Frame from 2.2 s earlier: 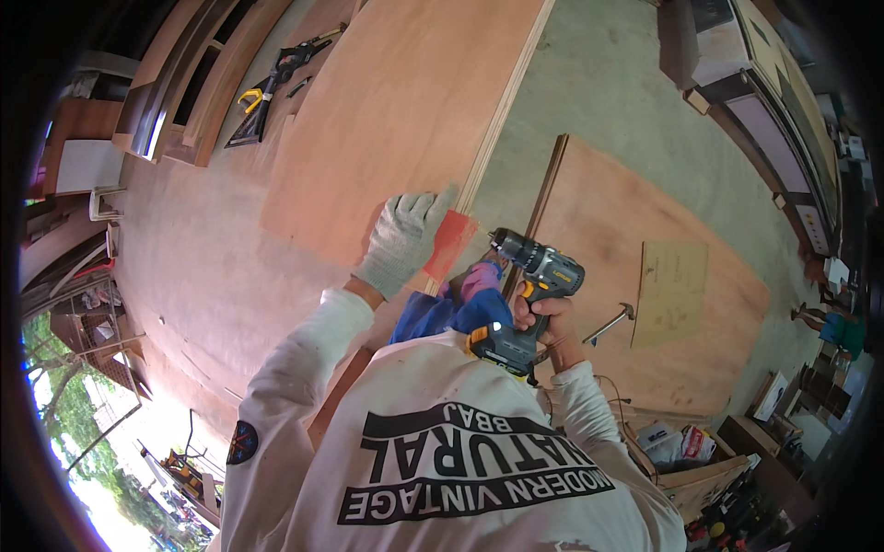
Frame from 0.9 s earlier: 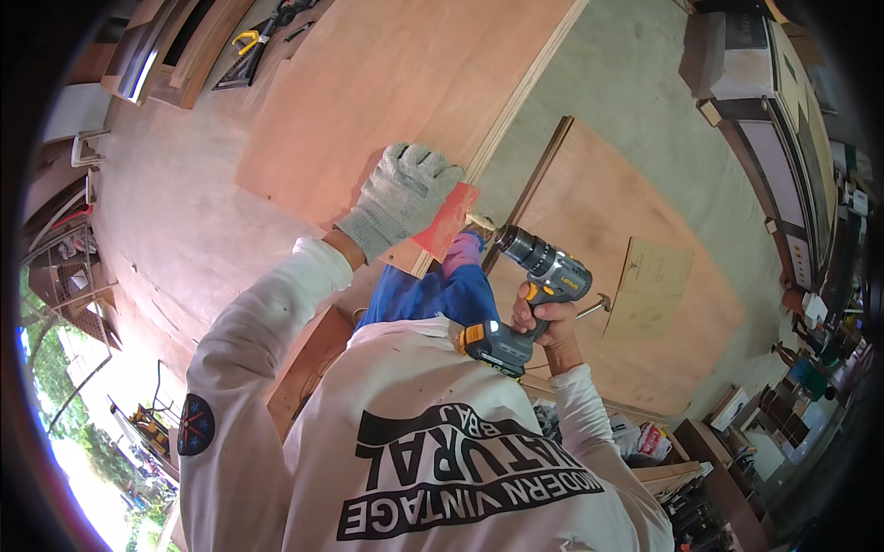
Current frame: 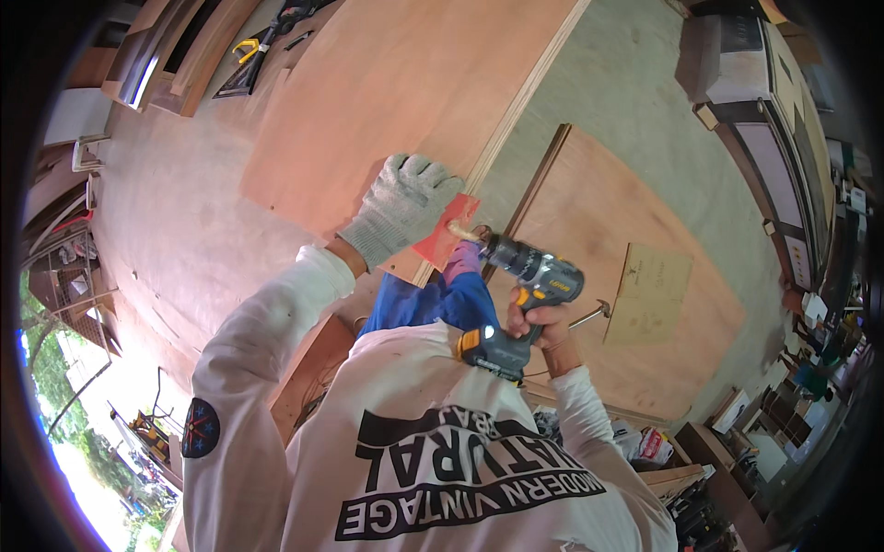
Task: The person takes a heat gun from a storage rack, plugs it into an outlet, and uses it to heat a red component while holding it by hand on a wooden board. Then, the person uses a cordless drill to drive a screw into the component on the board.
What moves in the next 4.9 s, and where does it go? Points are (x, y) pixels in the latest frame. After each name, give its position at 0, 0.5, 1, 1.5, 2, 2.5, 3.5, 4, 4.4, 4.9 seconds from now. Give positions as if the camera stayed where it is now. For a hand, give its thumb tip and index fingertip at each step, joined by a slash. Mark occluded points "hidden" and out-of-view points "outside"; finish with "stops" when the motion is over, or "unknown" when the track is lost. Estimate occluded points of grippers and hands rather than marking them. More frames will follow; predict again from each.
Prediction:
gray and yellow cordless drill: (540, 286) (550, 292) (530, 291) (540, 287) (529, 299) (554, 304) (550, 304) (524, 297) (524, 299) (520, 293)
red plastic scraper: (447, 230) (450, 229) (447, 231) (441, 242) (441, 243) (455, 227) (425, 228) (435, 225) stops
small brass pin: (464, 233) (489, 231) (444, 244) (473, 223) (449, 251) (472, 237) (446, 236) (444, 233) (447, 243) (436, 247)
left hand: (444, 203)/(456, 189) (443, 202)/(457, 186) (444, 204)/(456, 187) (441, 201)/(456, 185) (441, 212)/(458, 197) (447, 228)/(471, 197) (551, 310)/(581, 263) (423, 206)/(442, 184) (424, 211)/(447, 191) (420, 206)/(444, 184)
right hand: (537, 315)/(517, 293) (541, 321)/(524, 298) (526, 322)/(504, 302) (534, 315)/(514, 292) (528, 330)/(509, 306) (546, 337)/(520, 302) (531, 328)/(527, 302) (509, 322)/(502, 297) stops

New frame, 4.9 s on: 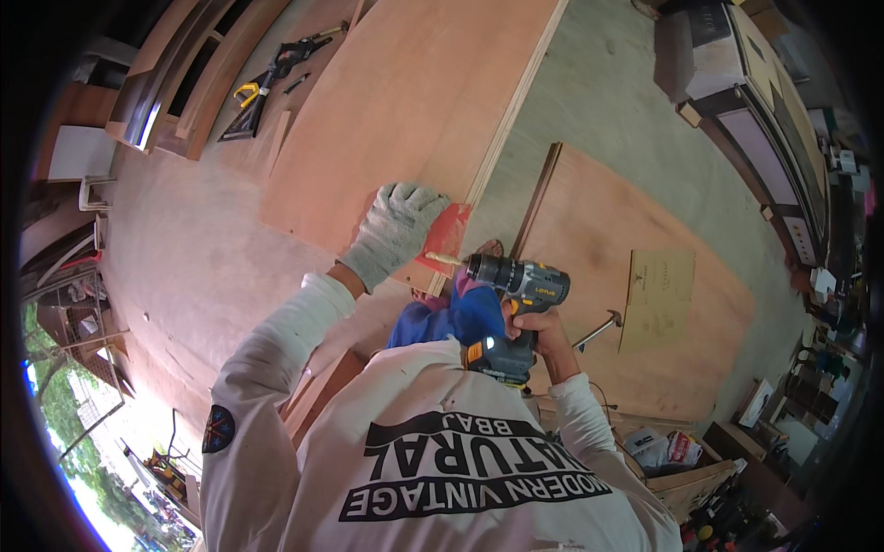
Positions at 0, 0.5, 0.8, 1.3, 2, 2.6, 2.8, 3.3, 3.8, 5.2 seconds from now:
gray and yellow cordless drill: (526, 293) (531, 288) (543, 291) (536, 282) (552, 287) (545, 282) (547, 282) (566, 282) (553, 274) (557, 280)
red plastic scraper: (445, 236) (440, 231) (439, 233) (441, 226) (444, 216) (460, 208) (458, 207) (463, 207) (455, 229) (457, 224)
small brass pin: (443, 258) (453, 254) (479, 241) (456, 241) (485, 236) (473, 238) (475, 241) (507, 227) (478, 236) (488, 229)
left hand: (425, 221)/(444, 198) (421, 220)/(437, 196) (424, 221)/(441, 200) (423, 219)/(441, 197) (430, 211)/(442, 183) (421, 230)/(438, 200) (415, 221)/(435, 196) (466, 241)/(446, 194) (459, 265)/(436, 205) (440, 218)/(455, 186)
right hand: (519, 323)/(511, 302) (523, 318)/(513, 301) (537, 315)/(526, 284) (527, 311)/(517, 289) (544, 316)/(534, 282) (538, 313)/(527, 286) (543, 313)/(532, 283) (557, 309)/(551, 277) (548, 303)/(537, 273) (550, 308)/(540, 274)

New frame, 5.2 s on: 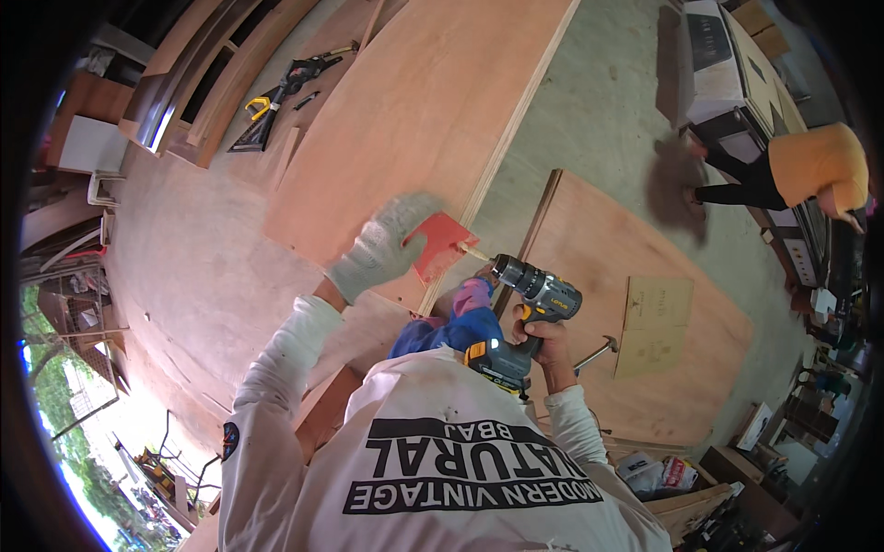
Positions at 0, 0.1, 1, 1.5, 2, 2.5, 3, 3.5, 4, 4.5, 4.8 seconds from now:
gray and yellow cordless drill: (540, 302) (538, 300) (536, 300) (536, 294) (539, 301) (530, 298) (545, 304) (574, 305) (514, 110) (459, 109) (466, 112)
small brass pin: (472, 251) (472, 251) (469, 264) (469, 258) (473, 258) (459, 269) (453, 267) (453, 266) (452, 266) (461, 267) (462, 265)
left hand: (426, 239)/(442, 210) (439, 219)/(448, 199) (447, 237)/(455, 227) (449, 237)/(458, 226) (441, 232)/(454, 220) (446, 232)/(462, 219) (443, 229)/(459, 216) (464, 263)/(465, 244) (459, 273)/(455, 250) stops
right hand: (531, 329)/(524, 296) (529, 326)/(522, 299) (526, 330)/(520, 309) (527, 324)/(520, 304) (528, 331)/(521, 309) (520, 329)/(511, 312) (532, 333)/(523, 305) (559, 324)/(553, 289) (488, 120)/(496, 98) (435, 142)/(446, 123) (474, 201)/(495, 178)

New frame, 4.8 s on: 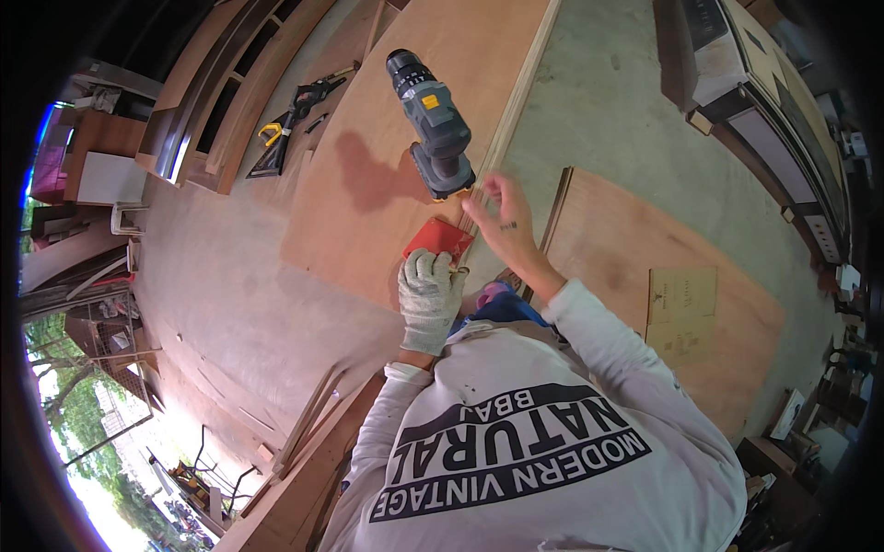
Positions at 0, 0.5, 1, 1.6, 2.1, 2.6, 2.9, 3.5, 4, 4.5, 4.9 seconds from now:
small brass pin: (459, 269) (390, 296) (312, 328) (402, 298) (457, 280) (449, 274) (442, 279) (426, 291) (413, 301) (350, 347) (295, 404)
left hand: (463, 275)/(448, 256) (421, 253)/(420, 258) (281, 324)/(295, 302) (373, 324)/(389, 317) (456, 312)/(457, 305) (445, 285)/(441, 281) (454, 292)/(451, 293) (461, 295)/(455, 298) (384, 289)/(403, 275) (336, 349)/(342, 329) (285, 415)/(291, 403)
right hand: (463, 208)/(482, 185) (462, 234)/(468, 243) (472, 228)/(484, 221) (451, 307)/(448, 304) (484, 232)/(477, 238) (472, 257)/(473, 267) (480, 250)/(474, 258) (493, 271)/(496, 273) (475, 247)/(480, 258) (360, 363)/(344, 342) (308, 404)/(302, 400)

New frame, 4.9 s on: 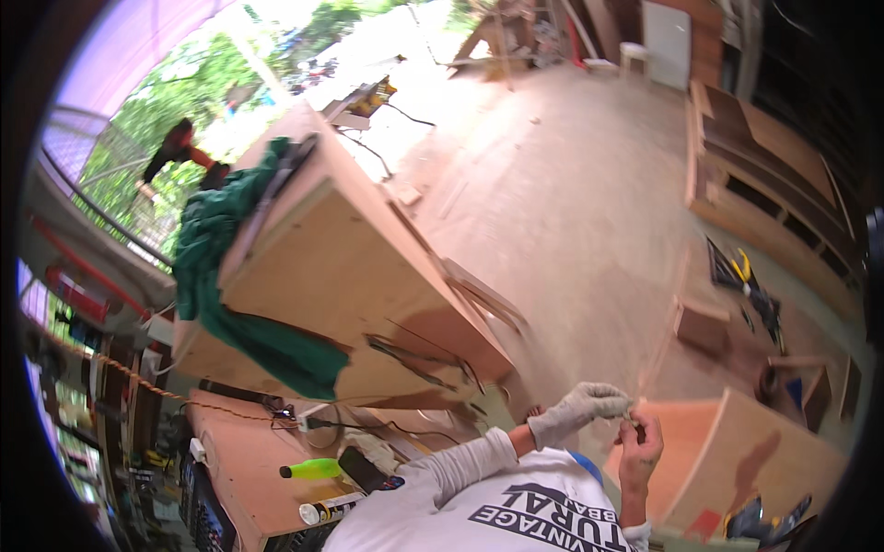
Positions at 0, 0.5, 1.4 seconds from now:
small brass pin: (631, 415) (580, 326) (626, 229)
left hand: (625, 404)/(627, 404) (547, 312)/(565, 309) (618, 232)/(615, 237)
right hand: (626, 426)/(630, 418) (577, 333)/(579, 323) (635, 228)/(626, 212)

